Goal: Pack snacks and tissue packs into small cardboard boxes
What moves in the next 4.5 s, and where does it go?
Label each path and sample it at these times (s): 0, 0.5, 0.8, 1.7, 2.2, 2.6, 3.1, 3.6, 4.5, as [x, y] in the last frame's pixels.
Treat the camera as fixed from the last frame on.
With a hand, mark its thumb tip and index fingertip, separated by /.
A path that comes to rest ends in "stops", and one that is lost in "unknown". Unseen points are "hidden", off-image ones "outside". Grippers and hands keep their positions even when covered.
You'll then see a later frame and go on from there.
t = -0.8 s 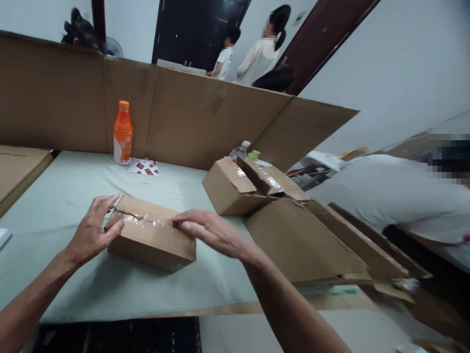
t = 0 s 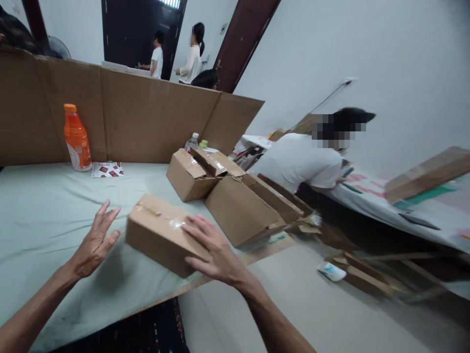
small taped cardboard box: [165, 235] [214, 210] [210, 212] [210, 212] [210, 212] [210, 212] [206, 215] [208, 215] [122, 279]
left hand: [114, 230]/[119, 210] [116, 259]/[123, 247] [116, 262]/[122, 251] [118, 263]/[121, 252] [96, 260]/[95, 249] [59, 251]/[63, 240] [62, 254]/[64, 243] [59, 254]/[61, 242] [92, 295]/[97, 290]
right hand: [187, 256]/[181, 228] [219, 220]/[229, 206] [169, 243]/[169, 228] [131, 266]/[128, 249] [137, 275]/[135, 257] [143, 261]/[137, 250] [213, 218]/[215, 208] [216, 221]/[216, 210] [157, 270]/[140, 266]

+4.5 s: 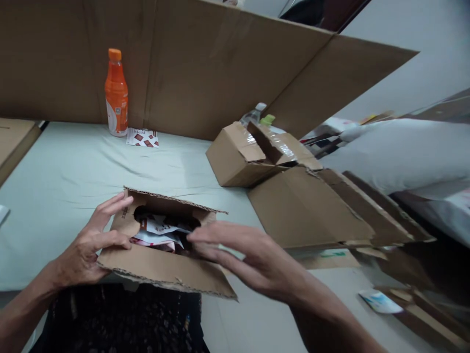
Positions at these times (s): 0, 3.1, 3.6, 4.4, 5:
small taped cardboard box: [165, 252] hidden [12, 105] stops
small cardboard box: [235, 157] [235, 157] [229, 150] [176, 230] [172, 231]
bunch of white, brown and pink snack packets: [160, 233] [138, 147] stops
right hand: [204, 251]/[181, 242] [197, 191]/[194, 191] [237, 135]/[236, 141] [197, 232]/[176, 216] [187, 233]/[169, 221]

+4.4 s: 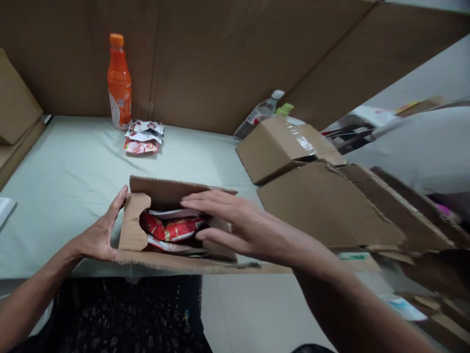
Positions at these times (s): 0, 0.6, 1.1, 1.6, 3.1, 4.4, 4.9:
small cardboard box: [176, 227] [172, 227] [165, 226] hidden [120, 206] outside outside
red and grey snack packets: [170, 227] [169, 227] [188, 190] [154, 109] [139, 126] stops
orange and white snack packet: hidden hidden [137, 229] hidden [120, 210] [136, 153] [136, 153]
left hand: [133, 257]/[123, 186] [135, 258]/[123, 192] [128, 248]/[113, 186] unknown
right hand: [197, 230]/[176, 213] [189, 230]/[171, 217] [212, 189]/[205, 198] [164, 110]/[165, 97] [145, 201]/[143, 196] [154, 149]/[159, 135] [179, 193]/[177, 184]

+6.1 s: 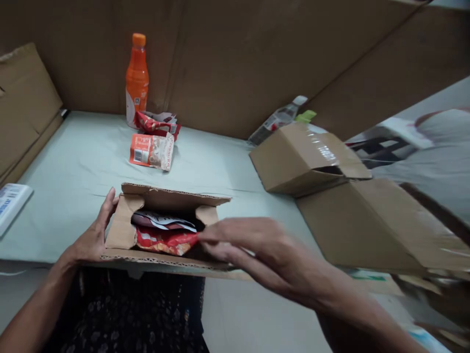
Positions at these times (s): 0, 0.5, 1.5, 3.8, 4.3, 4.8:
long cardboard box: [165, 230] [158, 230] [120, 201] [69, 93] stops
cardboard box with clear tape: [305, 159] [305, 159] [305, 159] [284, 152] [225, 224] [215, 232]
white and brown snack packets: [163, 222] [156, 207] [150, 146] stops
red snack bag: [166, 241] [159, 238] [123, 214] [166, 135] stops
red and white snack packets: hidden hidden hidden hidden [213, 231] [193, 236]
left hand: [126, 251]/[108, 188] [125, 252]/[112, 188] [88, 238]/[78, 187] [96, 143]/[65, 121] [171, 243]/[158, 174] [166, 251]/[154, 182]
right hand: [212, 248]/[193, 249] [190, 213]/[192, 230] [161, 159]/[156, 156] [287, 138]/[289, 144] [267, 269]/[239, 258] [214, 242]/[199, 227]

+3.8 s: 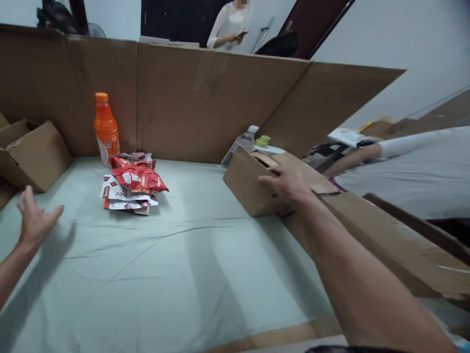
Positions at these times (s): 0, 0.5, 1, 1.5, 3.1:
cardboard box with clear tape: [257, 183] [214, 323] [208, 319] [171, 316] [2, 205]
open cardboard box: [386, 245] [386, 245] [386, 245] [386, 245] [365, 254]
red and white snack packets: hidden [204, 322] [186, 316] [231, 213] [136, 174]
left hand: [66, 199]/[32, 181] [157, 333]/[129, 238] [151, 348]/[129, 244] [133, 344]/[117, 250] [67, 258]/[7, 242]
right hand: [255, 170]/[259, 174] outside [211, 316]/[190, 292] [264, 189]/[257, 188] [351, 235]/[370, 243]

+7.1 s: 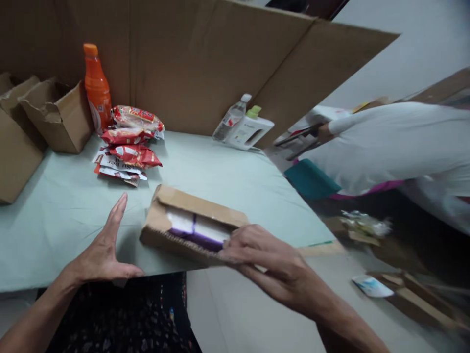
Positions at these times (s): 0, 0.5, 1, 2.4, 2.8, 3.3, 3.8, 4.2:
small brown cardboard box: [195, 227] [175, 258] [172, 257] [165, 241] [164, 249] [171, 230] [168, 227] [160, 226]
purple and white tissue pack: [181, 224] [158, 248] [159, 251] [147, 240] [149, 228] [183, 130] [164, 146] [164, 146]
purple and white tissue pack: [211, 234] [192, 251] hidden hidden [187, 260] [171, 232] [172, 229] [159, 227]
left hand: [143, 273]/[124, 200] [136, 282]/[122, 208] [140, 275]/[125, 210] [137, 267]/[123, 200] [135, 266]/[121, 200] [131, 256]/[120, 198] stops
right hand: [232, 256]/[217, 262] [196, 268]/[177, 231] [183, 254]/[164, 239] [170, 250]/[148, 222] [180, 235]/[150, 212] [190, 142]/[196, 118] [189, 218]/[173, 202] [167, 238]/[151, 215]

